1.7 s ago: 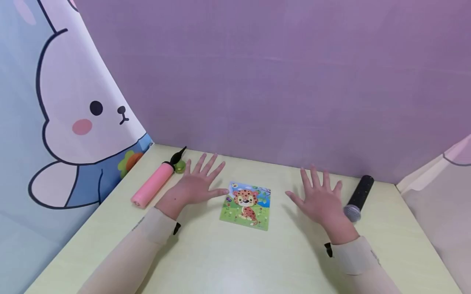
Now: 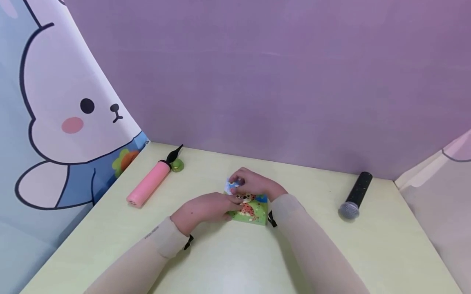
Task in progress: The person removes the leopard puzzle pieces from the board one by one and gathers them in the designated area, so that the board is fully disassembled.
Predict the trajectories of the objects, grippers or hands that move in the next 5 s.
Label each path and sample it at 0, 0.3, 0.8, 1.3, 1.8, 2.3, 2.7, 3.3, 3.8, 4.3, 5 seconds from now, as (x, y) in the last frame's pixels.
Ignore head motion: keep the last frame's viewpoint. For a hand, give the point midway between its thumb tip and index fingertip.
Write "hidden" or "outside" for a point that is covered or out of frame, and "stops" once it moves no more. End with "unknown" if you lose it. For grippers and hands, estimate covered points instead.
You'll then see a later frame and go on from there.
blue sky and leopard ear corner puzzle piece: (233, 186) (233, 187) (233, 187) (232, 187) (233, 185) (233, 184) (236, 181) (273, 178) (278, 190) (280, 193) (279, 197)
right hand: (229, 187) (229, 187) (229, 187) (229, 187) (230, 185) (233, 182) (239, 175) (272, 174) (277, 185) (278, 187) (253, 181)

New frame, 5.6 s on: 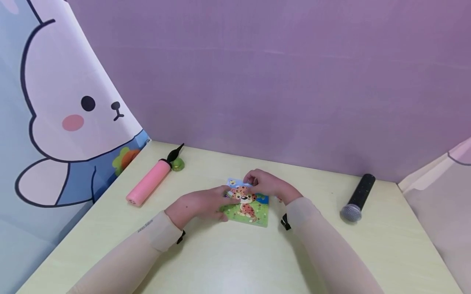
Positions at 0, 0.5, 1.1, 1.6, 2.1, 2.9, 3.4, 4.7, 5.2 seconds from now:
leopard forehead puzzle piece: (246, 188) (245, 188) (245, 188) (245, 188) (245, 188) (245, 187) (245, 187) (257, 180) (294, 188)
right hand: (243, 188) (241, 188) (241, 189) (241, 189) (240, 190) (240, 188) (241, 187) (256, 175) (291, 184)

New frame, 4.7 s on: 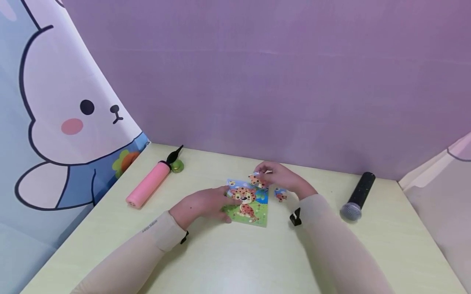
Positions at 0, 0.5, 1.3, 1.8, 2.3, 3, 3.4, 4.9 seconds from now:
leopard forehead puzzle piece: (256, 180) (293, 187) (297, 196) stops
right hand: (255, 175) (290, 183) (292, 193) (291, 190) (280, 182) (255, 190) stops

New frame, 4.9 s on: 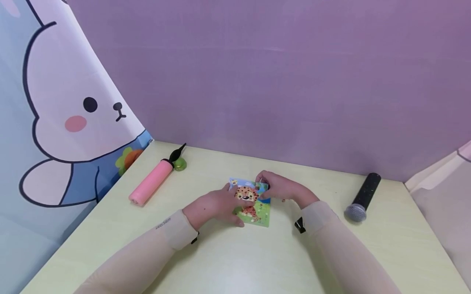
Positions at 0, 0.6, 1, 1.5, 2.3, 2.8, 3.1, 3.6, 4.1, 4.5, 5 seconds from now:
blue and green corner puzzle piece: (262, 188) (270, 183) (294, 184) (316, 190) (320, 201) stops
right hand: (257, 191) (263, 184) (289, 180) (314, 185) (317, 197) (317, 194) (309, 184) (258, 187) (231, 193) (229, 197) (229, 198)

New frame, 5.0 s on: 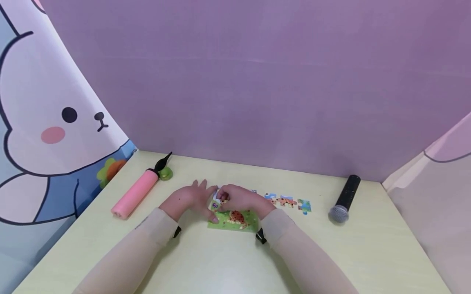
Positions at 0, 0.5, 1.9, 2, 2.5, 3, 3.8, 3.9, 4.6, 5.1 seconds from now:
green grass and leopard cheek puzzle piece: (217, 203) (218, 202) (218, 203) (219, 201) (248, 190) (269, 210) (269, 216) stops
right hand: (216, 206) (216, 204) (217, 200) (217, 199) (242, 187) (263, 206) (263, 206) (260, 204) (232, 199) (228, 205)

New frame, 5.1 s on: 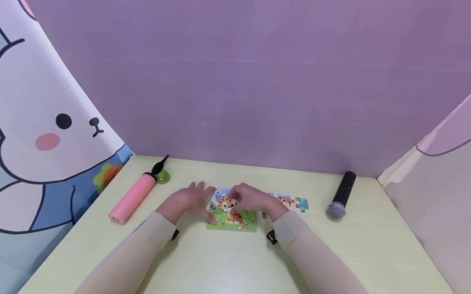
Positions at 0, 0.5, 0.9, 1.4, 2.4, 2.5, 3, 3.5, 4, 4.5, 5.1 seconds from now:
leopard face puzzle piece: (232, 207) (232, 207) (232, 207) (231, 206) (231, 205) (231, 205) (232, 203) (267, 193) (284, 212) stops
right hand: (226, 206) (227, 206) (227, 206) (227, 206) (227, 206) (227, 206) (229, 203) (264, 190) (283, 208) (282, 207) (269, 196)

